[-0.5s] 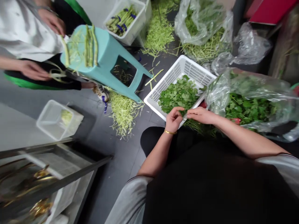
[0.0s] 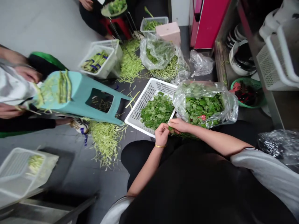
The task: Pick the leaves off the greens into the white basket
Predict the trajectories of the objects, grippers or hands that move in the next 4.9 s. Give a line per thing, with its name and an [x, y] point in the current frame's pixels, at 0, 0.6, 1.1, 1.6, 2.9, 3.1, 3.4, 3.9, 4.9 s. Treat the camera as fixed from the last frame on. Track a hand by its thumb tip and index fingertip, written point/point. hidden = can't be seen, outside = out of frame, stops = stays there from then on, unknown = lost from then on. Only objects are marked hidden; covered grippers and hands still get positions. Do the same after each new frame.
clear plastic bag of leafy greens: [206, 106] [206, 106] [204, 108] [209, 95] [208, 101] stops
leafy green sprig: hidden hidden hidden hidden [175, 104] [160, 110] [151, 109] [144, 113] [145, 116]
left hand: [168, 130]/[168, 129] [177, 117]/[176, 111] [183, 59]/[184, 65] [180, 103]/[179, 108] [172, 109]/[168, 114] [159, 114]/[156, 118] [146, 119]/[145, 119] [142, 115]/[144, 117] [145, 116]/[141, 112]
right hand: [169, 123]/[173, 126] [190, 105]/[191, 106] [219, 111]/[213, 109] [228, 78]/[228, 71] [189, 90]/[189, 80] [160, 112]/[155, 105] [155, 95]/[159, 93] [137, 99]/[141, 106] [148, 116]/[152, 115]

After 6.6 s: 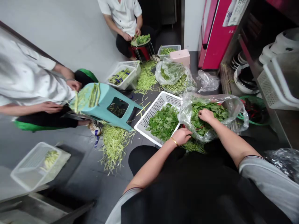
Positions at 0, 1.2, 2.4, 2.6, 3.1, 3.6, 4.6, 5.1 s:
leafy green sprig: hidden [190, 113] [172, 115] [171, 117] [161, 121] [140, 120] [139, 124] [145, 123]
left hand: [190, 137]/[193, 136] [188, 111]/[186, 110] [164, 119]/[163, 121] [164, 124]/[164, 125] [154, 129]/[155, 129] [139, 126]/[141, 127] [143, 126]/[144, 127] [142, 125]/[147, 127]
right hand: [199, 114]/[200, 115] [216, 113]/[213, 111] [187, 128]/[183, 126] [180, 117]/[176, 102] [168, 114]/[169, 113] [163, 108]/[165, 107] [153, 111]/[154, 106] [150, 112]/[152, 113]

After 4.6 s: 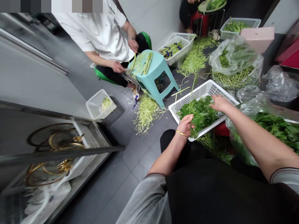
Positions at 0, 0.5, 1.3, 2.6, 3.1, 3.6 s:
leafy green sprig: [191, 111] [196, 112] [200, 114] [227, 122] [199, 106] [184, 98]
left hand: [195, 115]/[193, 116] [193, 114]/[197, 118] [200, 129]/[201, 128] [234, 127]/[228, 130] [202, 100]/[199, 105] [187, 92]/[186, 96]
right hand: [205, 102]/[207, 97] [206, 103]/[206, 104] [215, 114]/[216, 111] [228, 119]/[223, 114] [200, 109]/[201, 112] [196, 106]/[197, 105]

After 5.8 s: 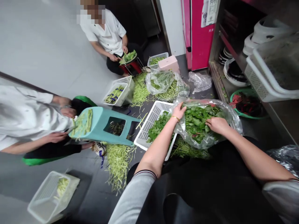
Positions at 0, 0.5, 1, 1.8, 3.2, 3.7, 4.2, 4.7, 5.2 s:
leafy green sprig: hidden [190, 128] [179, 134] [170, 128] [150, 149] [148, 148] [141, 151] [145, 153] [149, 160]
left hand: [187, 107]/[185, 102] [189, 124]/[186, 125] [180, 125]/[181, 124] [159, 142]/[163, 142] [151, 149]/[151, 150] [144, 143]/[145, 145] [134, 147]/[136, 154] [141, 150]/[144, 150] [156, 161]/[157, 155]
right hand: [206, 123]/[207, 124] [197, 130]/[194, 128] [215, 112]/[214, 110] [186, 122]/[183, 116] [161, 152]/[162, 160] [151, 147]/[155, 147] [146, 149]/[153, 151] [147, 142]/[150, 139] [144, 156]/[139, 150]

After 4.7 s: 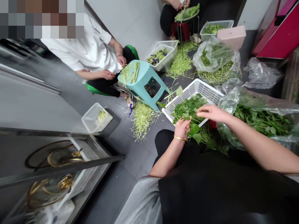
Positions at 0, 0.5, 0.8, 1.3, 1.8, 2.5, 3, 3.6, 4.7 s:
leafy green sprig: [191, 123] [198, 131] [197, 131] [188, 123] [181, 120] [176, 118] [179, 121] [197, 125] [206, 133]
left hand: [193, 118]/[190, 120] [207, 135]/[202, 131] [194, 129]/[198, 133] [185, 124]/[187, 127] [178, 123]/[180, 127] [175, 120]/[176, 123] [179, 115]/[180, 117] [200, 121]/[199, 120] [212, 133]/[208, 130]
right hand: [196, 114]/[196, 113] [198, 126]/[190, 118] [200, 126]/[200, 125] [199, 113]/[201, 115] [198, 94]/[202, 97] [193, 101]/[192, 95] [188, 112]/[189, 108] [207, 116]/[205, 115] [208, 135]/[208, 137]

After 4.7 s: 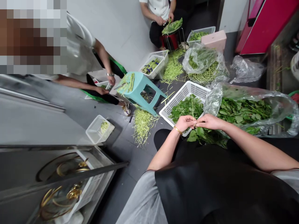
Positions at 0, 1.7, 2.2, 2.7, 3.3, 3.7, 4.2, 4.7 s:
leafy green sprig: hidden hidden [241, 102] [235, 114] [227, 117] [211, 121] [199, 114] [200, 123]
right hand: [196, 125]/[197, 128] [250, 109]/[252, 108] [263, 105]/[261, 105] [245, 108]/[243, 109] [233, 113]/[229, 110] [224, 113]/[220, 112] [232, 113]/[234, 120] [198, 129]/[201, 131]

